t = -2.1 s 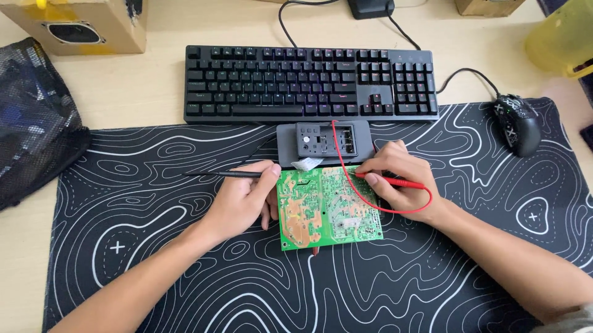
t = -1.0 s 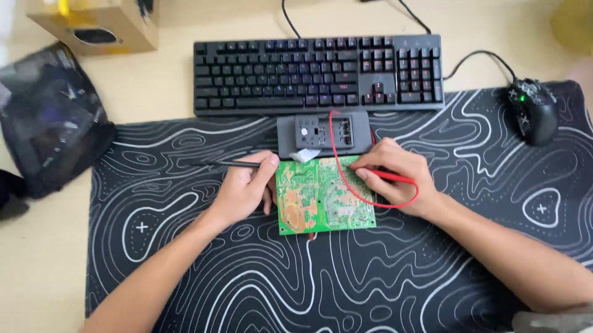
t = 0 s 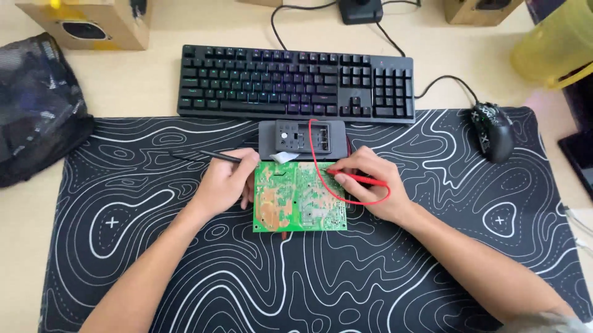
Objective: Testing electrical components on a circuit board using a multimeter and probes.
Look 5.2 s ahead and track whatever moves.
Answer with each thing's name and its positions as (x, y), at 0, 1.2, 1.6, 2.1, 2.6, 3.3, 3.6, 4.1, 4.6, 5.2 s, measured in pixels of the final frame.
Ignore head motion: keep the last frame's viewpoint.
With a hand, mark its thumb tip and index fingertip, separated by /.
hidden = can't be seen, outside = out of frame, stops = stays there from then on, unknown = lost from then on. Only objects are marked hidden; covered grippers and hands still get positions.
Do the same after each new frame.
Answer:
red multimeter probe: (357, 178) (350, 182) (353, 179) (355, 178) (357, 180) (362, 178) (368, 179) (365, 181) (357, 188) (357, 194)
black multimeter probe: (227, 158) (227, 160) (228, 161) (226, 167) (226, 172) (226, 164) stops
left hand: (257, 157)/(262, 176) (257, 158)/(262, 178) (256, 160)/(263, 176) (255, 159)/(257, 181) (250, 163)/(256, 181) (254, 160)/(259, 178) (254, 160)/(259, 180) (253, 161)/(260, 181) (253, 161)/(259, 182) (260, 193)/(239, 221)
right hand: (336, 175)/(332, 169) (329, 171)/(324, 170) (332, 167)/(326, 166) (334, 167)/(330, 168) (336, 168)/(332, 169) (342, 165)/(337, 170) (347, 167)/(342, 170) (346, 169)/(340, 171) (337, 177)/(331, 175) (335, 184)/(336, 181)

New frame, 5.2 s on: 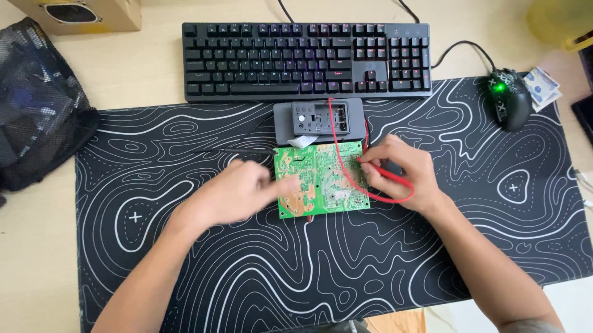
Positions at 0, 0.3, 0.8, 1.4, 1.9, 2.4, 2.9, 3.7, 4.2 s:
red multimeter probe: (385, 173) (354, 202) (329, 195) (271, 182) (276, 186) (275, 181) (286, 184) (287, 188) (288, 193)
left hand: (286, 178)/(264, 206) (335, 214)/(329, 195) (324, 187)/(326, 176) (288, 172)/(289, 169) (295, 180)/(290, 175) (297, 173)/(292, 174) (300, 181)/(301, 179) (302, 183)/(302, 180) (303, 195)/(300, 184)
right hand: (361, 164)/(361, 161) (329, 206)/(328, 200) (366, 177)/(362, 157) (363, 189)/(362, 143) (359, 221)/(359, 141) (354, 215)/(355, 146) (355, 210)/(356, 145) (354, 212)/(355, 147) (358, 216)/(358, 147)

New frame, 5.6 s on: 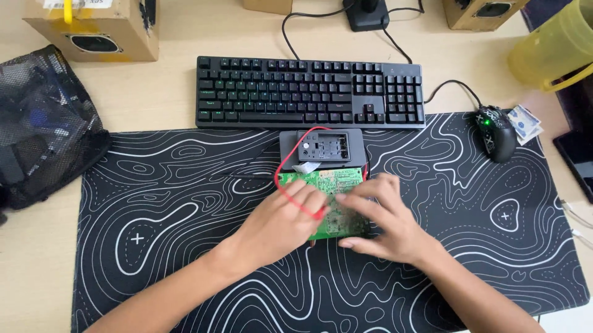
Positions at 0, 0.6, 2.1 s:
red multimeter probe: (320, 214) (391, 169) (387, 159)
left hand: (321, 206)/(322, 206) (322, 214)/(321, 207) (242, 119)/(254, 111)
right hand: (338, 244)/(338, 201) (399, 160)/(402, 156) (391, 170)/(403, 123)

